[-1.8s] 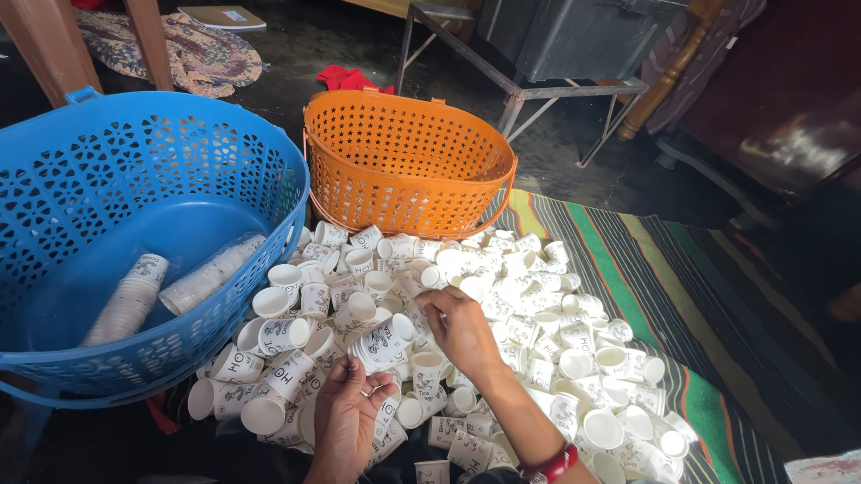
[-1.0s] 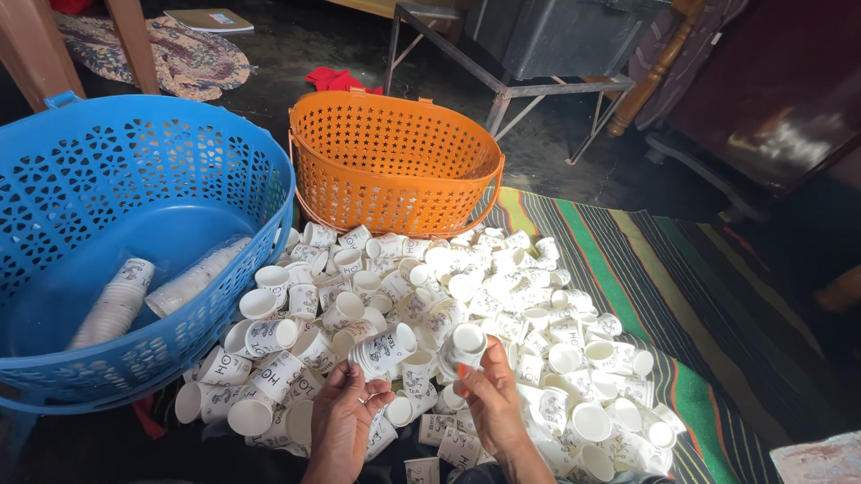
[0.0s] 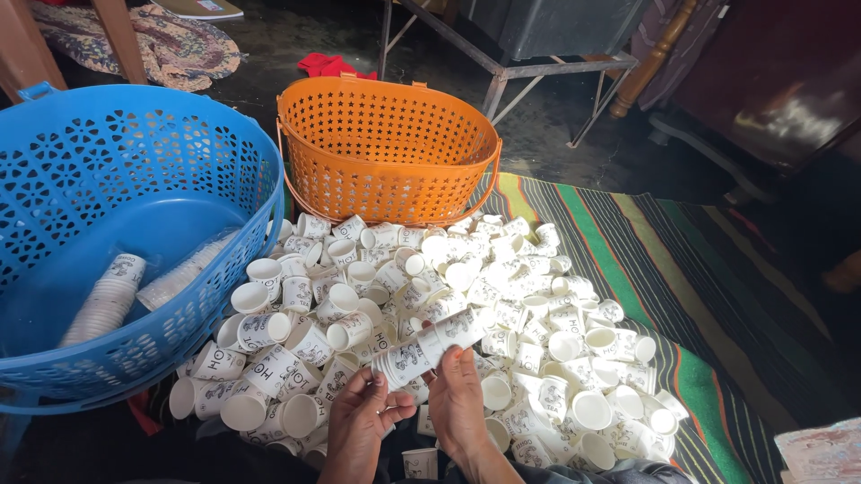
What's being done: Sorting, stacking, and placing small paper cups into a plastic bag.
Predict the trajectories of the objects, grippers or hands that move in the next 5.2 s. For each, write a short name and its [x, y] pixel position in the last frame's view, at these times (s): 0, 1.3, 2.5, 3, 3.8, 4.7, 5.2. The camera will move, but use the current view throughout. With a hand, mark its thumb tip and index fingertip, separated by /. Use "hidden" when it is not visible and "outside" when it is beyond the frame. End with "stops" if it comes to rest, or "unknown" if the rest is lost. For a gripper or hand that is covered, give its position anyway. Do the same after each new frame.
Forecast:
stack of nested white paper cups: [402, 363] [465, 345] [447, 347] [455, 336] [440, 342] stops
white printed paper cup: hidden [364, 332] [426, 342] hidden hidden hidden hidden
white printed paper cup: hidden hidden hidden [386, 337] [371, 309] hidden hidden
left hand: [379, 376]/[394, 372] [375, 340]/[359, 319] [424, 350]/[412, 324] [390, 361]/[382, 350] [385, 322]/[354, 301] [359, 382]/[324, 344] [360, 378]/[349, 334]
right hand: [459, 346]/[444, 322] [465, 362]/[472, 332] [446, 354]/[478, 319] [456, 343]/[490, 318] [445, 348]/[475, 320] [450, 343]/[477, 325] [442, 344]/[470, 324]

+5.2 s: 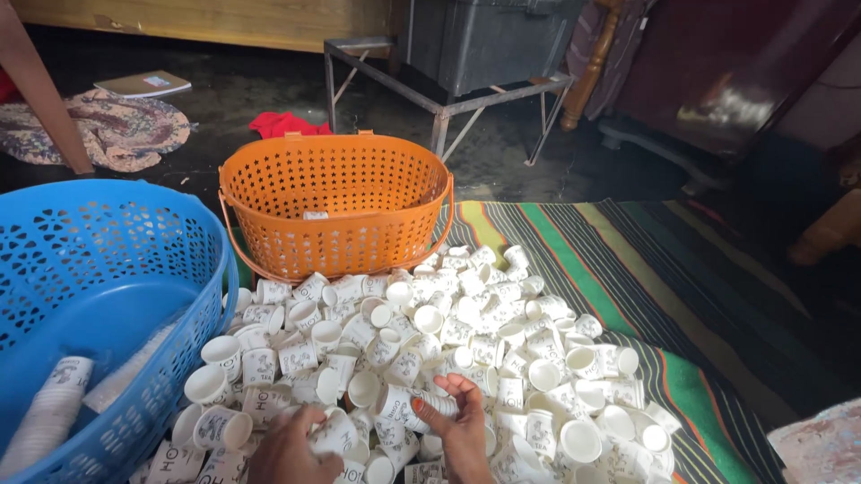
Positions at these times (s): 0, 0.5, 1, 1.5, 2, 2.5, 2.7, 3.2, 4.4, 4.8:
stack of nested white paper cups: [417, 407] [410, 431] [405, 425] [403, 424] [405, 425] [402, 427] [399, 430] [404, 443] [402, 409] [406, 415]
white printed paper cup: [334, 433] [353, 430] [380, 423] hidden hidden hidden hidden hidden hidden hidden
white printed paper cup: hidden hidden hidden [326, 430] [326, 420] [292, 420] [305, 410] [360, 429] hidden hidden
white printed paper cup: hidden hidden hidden hidden hidden hidden hidden hidden [268, 401] [351, 403]
left hand: [334, 462]/[319, 414] [354, 433]/[332, 410] [388, 442]/[365, 405] [339, 436]/[327, 414] [317, 425]/[304, 429] [285, 406]/[277, 387] [322, 405]/[295, 387] [377, 424]/[353, 400] [276, 410]/[248, 389] [347, 409]/[330, 383]
right hand: [418, 409]/[446, 381] [407, 429]/[432, 394] [407, 423]/[433, 390] [406, 423]/[432, 390] [407, 422]/[433, 391] [406, 425]/[431, 393] [401, 429]/[425, 395] [406, 427]/[417, 407] [409, 413]/[430, 388] [406, 418]/[423, 392]

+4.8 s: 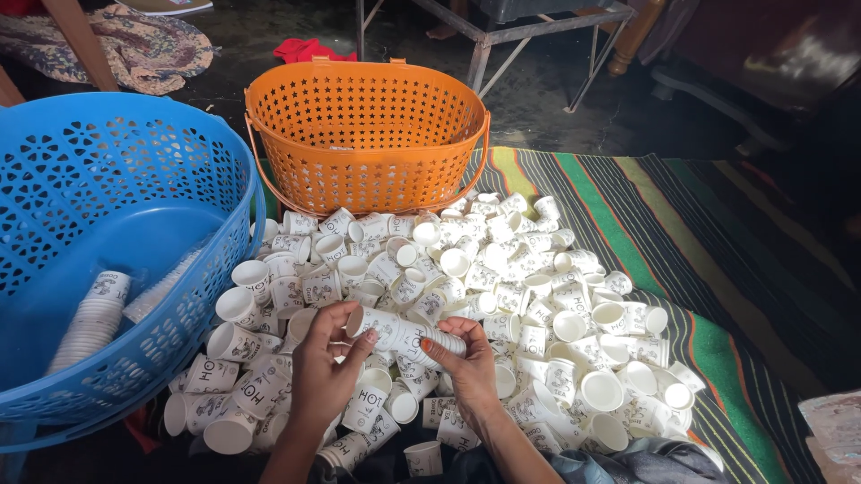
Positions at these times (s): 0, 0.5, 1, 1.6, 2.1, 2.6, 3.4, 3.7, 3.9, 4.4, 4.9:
white printed paper cup: [375, 327] [399, 334] hidden hidden hidden hidden hidden hidden hidden hidden hidden
white printed paper cup: hidden hidden [339, 358] [335, 335] [333, 327] [359, 326] [390, 339] hidden hidden hidden hidden
white printed paper cup: hidden [304, 327] [304, 327] [304, 327] [304, 327] [304, 327] [304, 327] [304, 327] [307, 326] [313, 324] [323, 315]
left hand: [371, 333]/[355, 306] [394, 350]/[389, 320] [357, 362]/[334, 330] [319, 337]/[314, 322] [325, 323]/[324, 295] [362, 323]/[344, 306] [399, 341]/[391, 311] [372, 319]/[361, 300] [357, 334]/[346, 303] [323, 350]/[318, 316] [331, 324]/[325, 323]
right hand: [428, 346]/[445, 323] [415, 358]/[433, 315] [412, 361]/[425, 322] [414, 356]/[424, 319] [410, 367]/[417, 328] stops

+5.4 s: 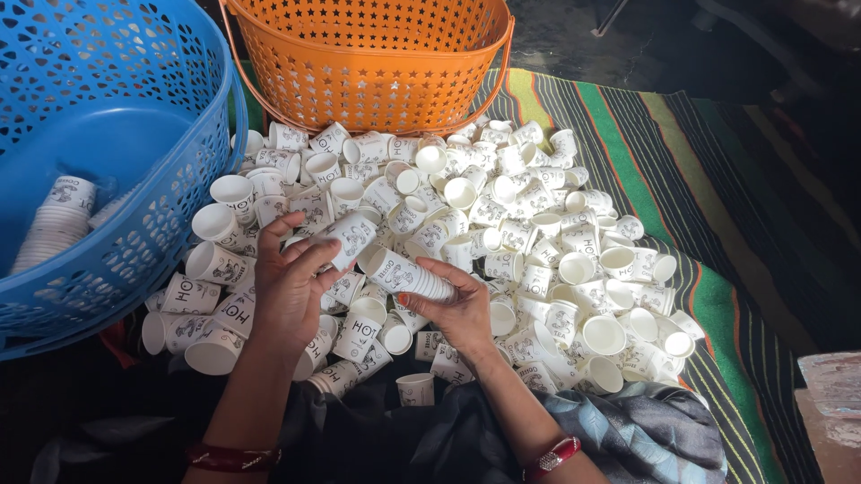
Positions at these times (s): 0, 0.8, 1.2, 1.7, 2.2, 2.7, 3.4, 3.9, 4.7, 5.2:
stack of nested white paper cups: [408, 276] [416, 281] [414, 278] [410, 274] [414, 278] [411, 274] [411, 275] [406, 283] [409, 301] [412, 292]
white printed paper cup: [344, 241] [366, 251] [379, 263] [381, 262] hidden hidden hidden hidden hidden hidden
white printed paper cup: hidden hidden hidden hidden hidden [325, 260] [329, 258] [332, 236] [346, 284] hidden
left hand: [334, 246]/[308, 219] [391, 265]/[354, 223] [407, 278]/[375, 232] [400, 270]/[377, 235] [388, 260]/[369, 240] [348, 259]/[324, 250] [322, 272]/[318, 228] [352, 245]/[326, 220] [404, 282]/[361, 281] [354, 307]/[340, 287]
right hand: [405, 301]/[414, 264] [404, 302]/[415, 264] [404, 302]/[415, 265] [405, 300]/[417, 264] [410, 301]/[418, 267] [410, 300]/[419, 265] [409, 301]/[418, 266] [403, 308]/[411, 269] [407, 331]/[412, 286] [419, 320]/[421, 281]

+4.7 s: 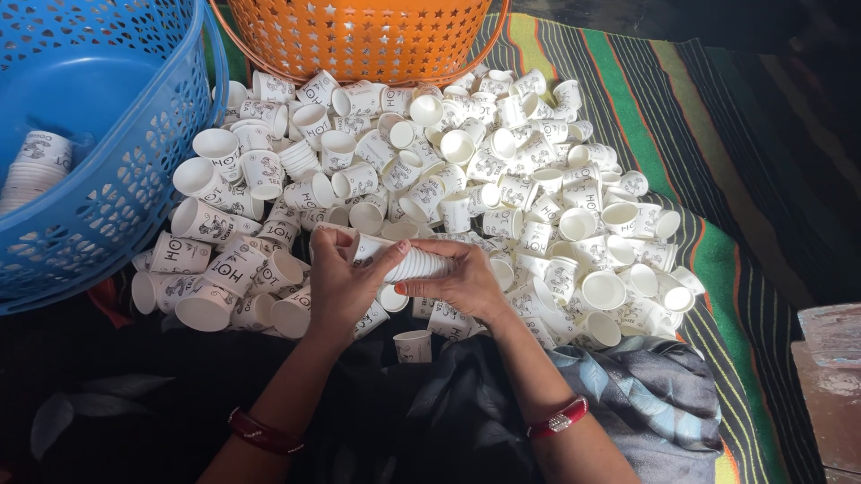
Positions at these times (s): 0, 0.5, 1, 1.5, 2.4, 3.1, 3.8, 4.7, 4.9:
stack of nested white paper cups: [404, 261] [406, 252] [406, 251] [407, 251] [403, 241] [408, 237] [407, 243] [398, 236] [399, 236]
white printed paper cup: hidden hidden hidden [361, 275] [361, 275] [344, 258] [341, 222] hidden hidden
left hand: [398, 242]/[353, 240] [346, 267]/[331, 246] [377, 308]/[336, 256] [347, 255]/[321, 218] [362, 278]/[344, 250] [382, 307]/[345, 254] [346, 223]/[330, 194] [345, 252]/[334, 207] [342, 250]/[329, 213]
right hand: [402, 291]/[407, 247] [414, 281]/[416, 241] [414, 280]/[416, 241] [410, 280]/[412, 240] [412, 272]/[415, 233] stops

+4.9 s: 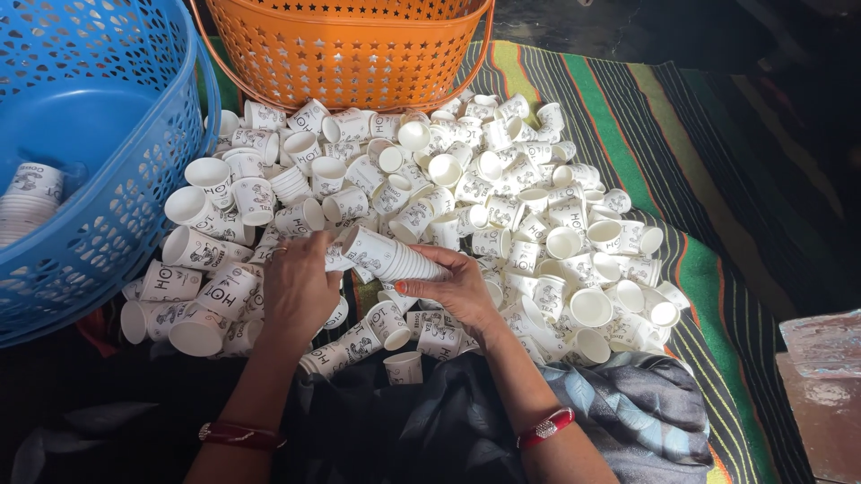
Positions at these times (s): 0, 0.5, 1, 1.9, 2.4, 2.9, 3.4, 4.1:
white printed paper cup: [335, 255] [315, 244] [360, 252] hidden hidden hidden hidden hidden
white printed paper cup: hidden hidden [240, 281] [243, 263] [293, 244] [306, 228] [348, 249] hidden
left hand: [338, 272]/[324, 237] [309, 244]/[288, 222] [355, 251]/[350, 227] [270, 293]/[281, 297] [286, 282]/[323, 220] [319, 227]/[298, 211] [367, 249]/[335, 228] [306, 335]/[302, 314]

